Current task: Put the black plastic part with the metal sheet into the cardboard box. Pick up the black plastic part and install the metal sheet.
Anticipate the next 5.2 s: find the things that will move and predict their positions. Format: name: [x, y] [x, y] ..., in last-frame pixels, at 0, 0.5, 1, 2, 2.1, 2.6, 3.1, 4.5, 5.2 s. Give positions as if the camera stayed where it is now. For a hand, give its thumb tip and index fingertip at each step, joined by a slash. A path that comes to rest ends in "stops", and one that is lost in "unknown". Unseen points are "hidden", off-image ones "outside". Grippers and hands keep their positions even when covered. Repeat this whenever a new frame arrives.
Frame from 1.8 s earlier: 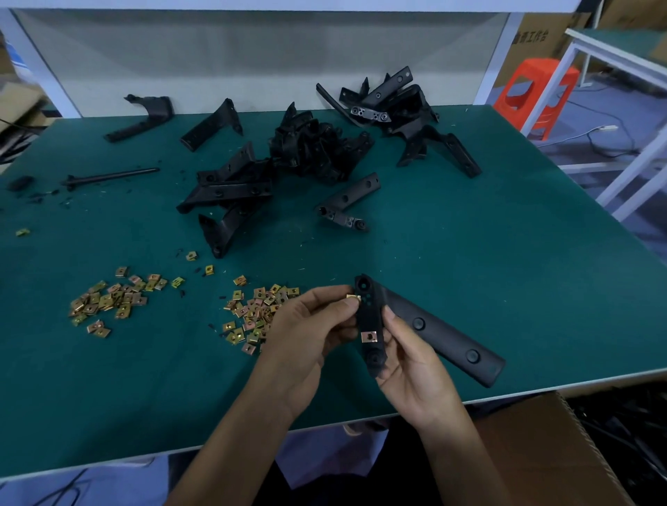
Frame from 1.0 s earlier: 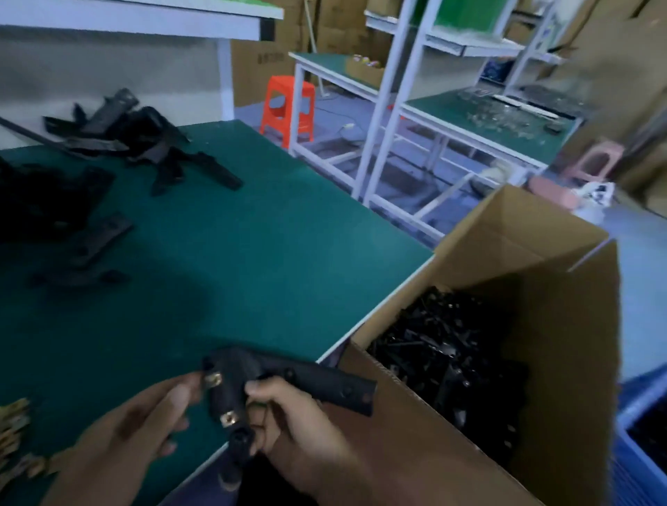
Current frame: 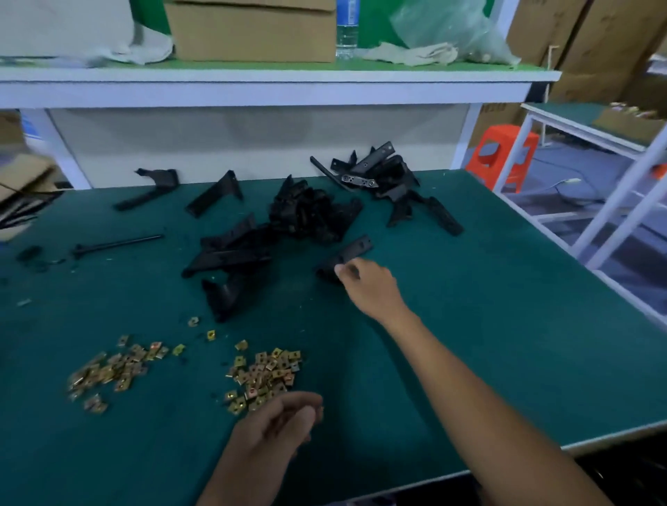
black L-shaped plastic part: [343, 257] [334, 283] [408, 351] [405, 367] [404, 366] [399, 368] [386, 365] [395, 363] [394, 363]
left hand: [305, 408]/[320, 404] [277, 395]/[287, 387] [321, 406]/[319, 394] [340, 372]/[346, 372] [340, 371]/[349, 368] [345, 376]/[344, 372] [349, 392]/[340, 364] [306, 401]/[308, 389] [307, 394]/[322, 386]
right hand: [336, 266]/[344, 276] [320, 299]/[335, 283] [374, 353]/[366, 340] [373, 362]/[357, 352] [371, 363]/[353, 353] [362, 367]/[345, 357] [347, 372]/[334, 358] [359, 368]/[345, 354] [359, 368]/[342, 356]

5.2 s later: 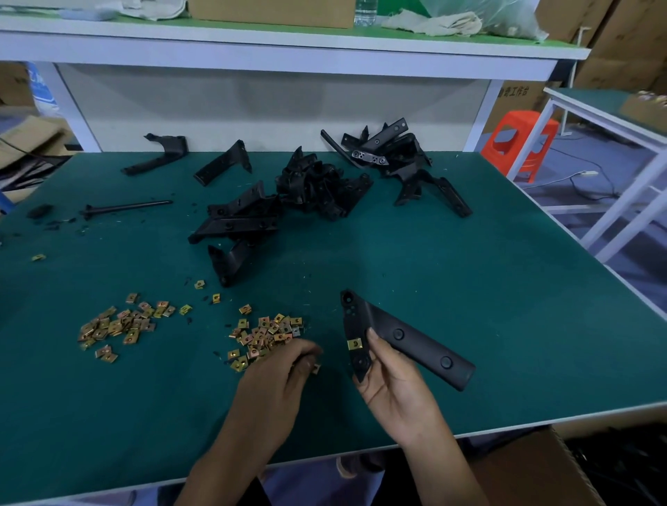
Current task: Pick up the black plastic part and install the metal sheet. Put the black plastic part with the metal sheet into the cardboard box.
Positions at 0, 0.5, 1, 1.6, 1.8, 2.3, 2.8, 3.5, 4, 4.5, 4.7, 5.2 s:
black L-shaped plastic part: [395, 335] [393, 336] [384, 337] [380, 337] [378, 338] [381, 338] [383, 335] [378, 340] [502, 410] hidden hidden hidden
black L-shaped plastic part: [232, 226] [232, 226] [232, 226] [232, 226] [232, 226] [232, 226] [232, 226] [232, 226] [232, 226] [232, 226] [232, 226] [244, 219]
small brass metal clip: [354, 343] [352, 347] [342, 354] [336, 353] [333, 354] [335, 354] [338, 350] [333, 355] [445, 419] hidden hidden hidden
small brass metal clip: hidden hidden hidden hidden hidden [318, 320] [317, 316] [320, 322] [438, 376] hidden hidden hidden
left hand: [308, 356]/[323, 350] [316, 335]/[324, 332] [322, 321]/[327, 314] [321, 324]/[320, 322] [319, 319]/[319, 318] [324, 327]/[320, 319] [323, 322]/[322, 315] [319, 326]/[322, 324] [358, 364]/[367, 361] [307, 334]/[323, 333] [267, 278]/[273, 270] [244, 234]/[224, 226]
right hand: [360, 335]/[344, 323] [358, 337]/[342, 328] [348, 339]/[334, 327] [343, 343]/[332, 337] [341, 346]/[333, 342] [344, 349]/[331, 341] [347, 343]/[334, 335] [343, 350]/[338, 349] [452, 413]/[427, 395] outside [553, 392]/[546, 367] [361, 346]/[359, 330]

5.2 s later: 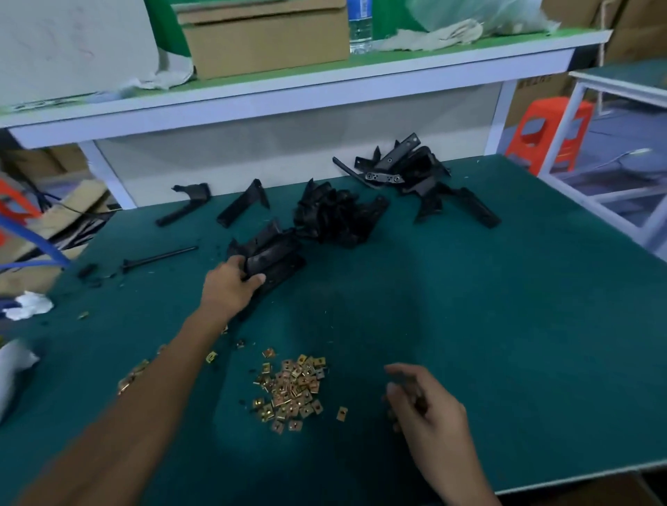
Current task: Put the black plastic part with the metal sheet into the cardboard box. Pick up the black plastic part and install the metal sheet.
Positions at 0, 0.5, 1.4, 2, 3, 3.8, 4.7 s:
black L-shaped plastic part: [266, 256] [274, 257] [457, 366] [443, 362] [435, 368] [411, 376] [411, 375]
left hand: [263, 275]/[245, 268] [299, 282]/[297, 283] [356, 427]/[355, 418] [346, 406]/[355, 406] [380, 414]/[382, 401] [373, 435]/[375, 397] [365, 421]/[370, 404]
right hand: [388, 388]/[383, 372] [388, 385]/[381, 372] [458, 348]/[404, 333] [397, 378]/[387, 347] [389, 386]/[383, 348] [376, 402]/[363, 363] [363, 412]/[363, 365]

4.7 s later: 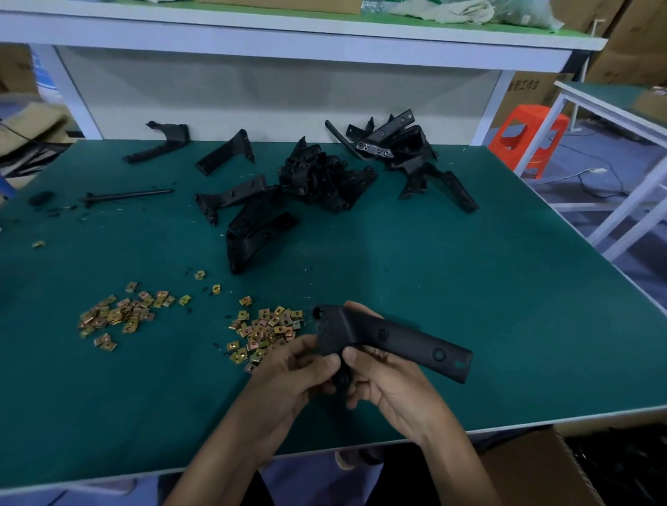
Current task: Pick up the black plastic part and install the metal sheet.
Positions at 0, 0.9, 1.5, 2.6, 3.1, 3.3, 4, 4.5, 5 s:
black L-shaped plastic part: [378, 335] [400, 337] [396, 337] [398, 339] [317, 290] [322, 286] [413, 335] [411, 341] [413, 343]
small brass metal clip: hidden [344, 343] [341, 349] [346, 362] [353, 364] [356, 365] [370, 368] [363, 373] [353, 372]
small brass metal clip: hidden hidden hidden [251, 303] [288, 284] [281, 286] [333, 332] [335, 332] [329, 331]
left hand: [339, 363]/[345, 349] [249, 297]/[253, 297] [252, 295]/[263, 293] [247, 298]/[260, 292] [279, 282]/[286, 267] [271, 282]/[276, 272] [330, 344]/[338, 327] [334, 339]/[336, 321] [329, 337]/[324, 322]
right hand: [338, 355]/[339, 318] [373, 326]/[367, 298] [369, 327]/[357, 304] [371, 323]/[356, 307] [285, 292]/[282, 272] [287, 289]/[287, 282] [368, 330]/[377, 308] [369, 332]/[374, 310] [361, 326]/[373, 310]

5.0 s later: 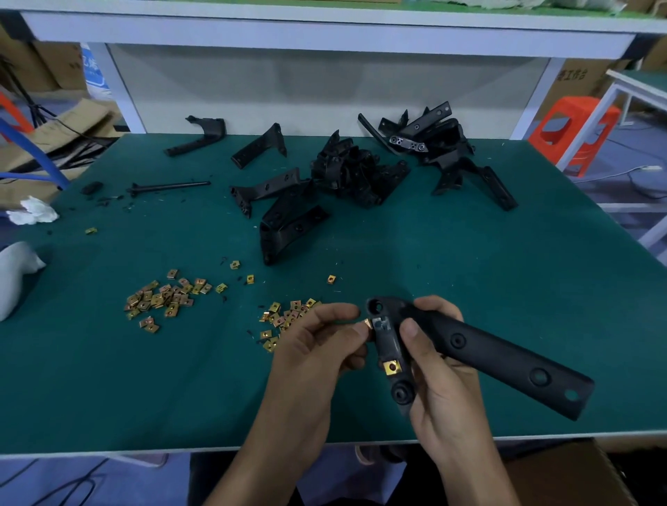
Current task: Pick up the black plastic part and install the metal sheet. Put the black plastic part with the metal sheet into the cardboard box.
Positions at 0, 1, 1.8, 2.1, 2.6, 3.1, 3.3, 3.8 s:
black L-shaped plastic part: [456, 342] [484, 351] hidden hidden hidden hidden hidden hidden
black L-shaped plastic part: [289, 233] [289, 233] [289, 233] [297, 228] [382, 260] [436, 294] [444, 301] [427, 305]
small brass metal clip: [392, 367] [419, 383] hidden hidden hidden hidden hidden hidden
small brass metal clip: [368, 324] [403, 339] hidden hidden hidden hidden hidden hidden
small brass metal clip: [331, 279] [331, 279] [331, 279] [331, 279] hidden hidden hidden [370, 306]
left hand: [368, 331]/[363, 315] [406, 346]/[410, 311] [335, 283]/[344, 279] [294, 249]/[270, 227] [359, 259]/[357, 265] [333, 275]/[329, 273] [343, 283]/[353, 282] [362, 308]/[375, 304]
right hand: [403, 322]/[413, 306] [420, 338]/[424, 314] [647, 419]/[652, 396] [410, 307]/[407, 291] [377, 295]/[384, 271] [406, 284]/[405, 268] [400, 287]/[388, 277] [385, 298]/[371, 295]

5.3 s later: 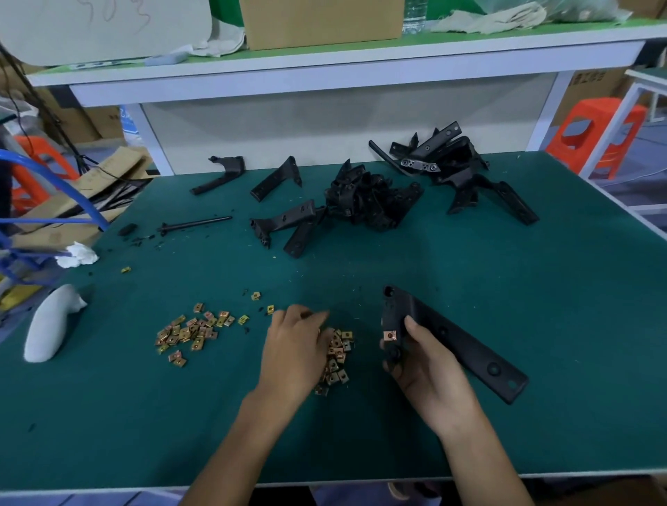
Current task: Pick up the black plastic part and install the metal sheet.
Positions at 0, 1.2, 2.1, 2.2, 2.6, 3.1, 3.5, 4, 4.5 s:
black L-shaped plastic part: [442, 334] [436, 336] [427, 340] [429, 341] [614, 456] [607, 479] [587, 468] outside hidden
small brass metal clip: [390, 335] [389, 349] [376, 355] [378, 358] [507, 434] [492, 455] [475, 446] [572, 496] hidden
small brass metal clip: hidden [370, 310] [372, 321] [373, 323] [514, 389] [506, 412] [489, 406] [585, 446] hidden
left hand: [327, 324]/[328, 310] [363, 316]/[371, 313] [365, 324]/[380, 326] [363, 323]/[382, 327] [459, 380]/[469, 372] [500, 414]/[508, 415] [482, 413]/[482, 413] [488, 432]/[505, 416] [411, 367]/[421, 364]
right hand: [398, 322]/[386, 320] [394, 325]/[365, 321] [384, 331]/[364, 326] [384, 336]/[362, 329] [531, 426]/[497, 401] [520, 446]/[477, 410] [495, 431]/[459, 403] [609, 490]/[570, 456] outside

